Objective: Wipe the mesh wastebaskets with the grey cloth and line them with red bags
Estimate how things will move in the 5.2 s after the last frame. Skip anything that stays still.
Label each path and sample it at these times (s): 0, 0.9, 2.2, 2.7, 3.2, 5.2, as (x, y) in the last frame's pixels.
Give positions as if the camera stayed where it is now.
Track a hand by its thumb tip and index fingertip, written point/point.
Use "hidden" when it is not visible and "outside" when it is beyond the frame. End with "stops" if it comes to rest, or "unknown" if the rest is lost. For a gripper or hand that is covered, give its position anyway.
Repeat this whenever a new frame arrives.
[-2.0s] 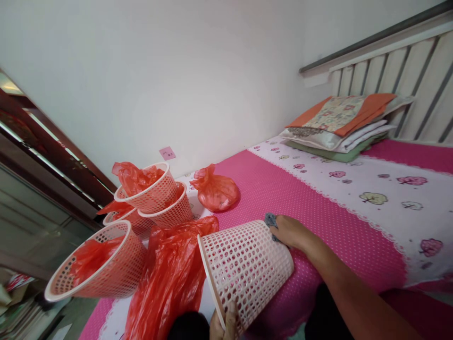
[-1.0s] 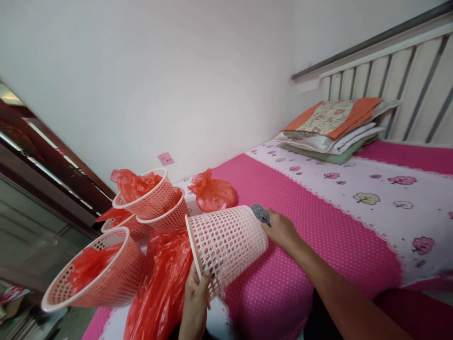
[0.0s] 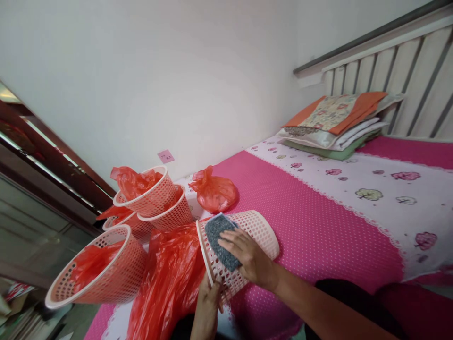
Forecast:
pale pink mesh wastebasket: (239, 247) (236, 259) (239, 257) (234, 244) (241, 247) (218, 256)
grey cloth: (222, 240) (238, 223) (267, 218) (260, 202) (216, 260) (274, 203)
left hand: (222, 271)/(219, 260) (232, 290)/(232, 279) (220, 264)/(216, 257) (224, 265)/(220, 258) (229, 271)/(229, 271) (176, 269)/(187, 259)
right hand: (231, 263)/(216, 245) (248, 238)/(231, 225) (264, 225)/(264, 217) (266, 215)/(259, 199) (221, 284)/(207, 271) (280, 200)/(277, 196)

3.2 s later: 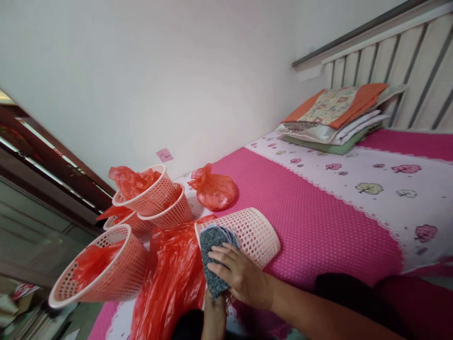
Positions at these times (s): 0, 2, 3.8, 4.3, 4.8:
pale pink mesh wastebasket: (241, 244) (218, 253) (231, 270) (222, 263) (213, 255)
grey cloth: (216, 257) (273, 199) (249, 215) (261, 214) (268, 230)
left hand: (229, 268)/(230, 268) (176, 267)/(187, 257) (183, 278)/(183, 270) unknown
right hand: (221, 280)/(207, 268) (280, 196)/(277, 193) (245, 228)/(238, 212) (257, 210)/(263, 220) (258, 214)/(265, 224)

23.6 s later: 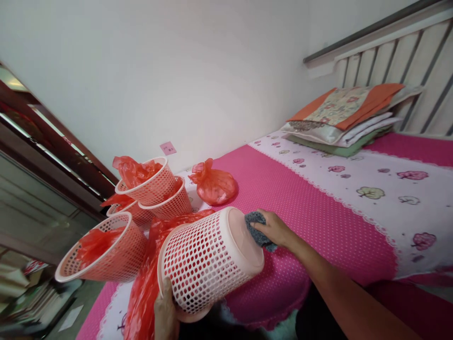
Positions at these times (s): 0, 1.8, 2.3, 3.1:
grey cloth: (259, 230) (257, 237) (267, 222) (276, 206)

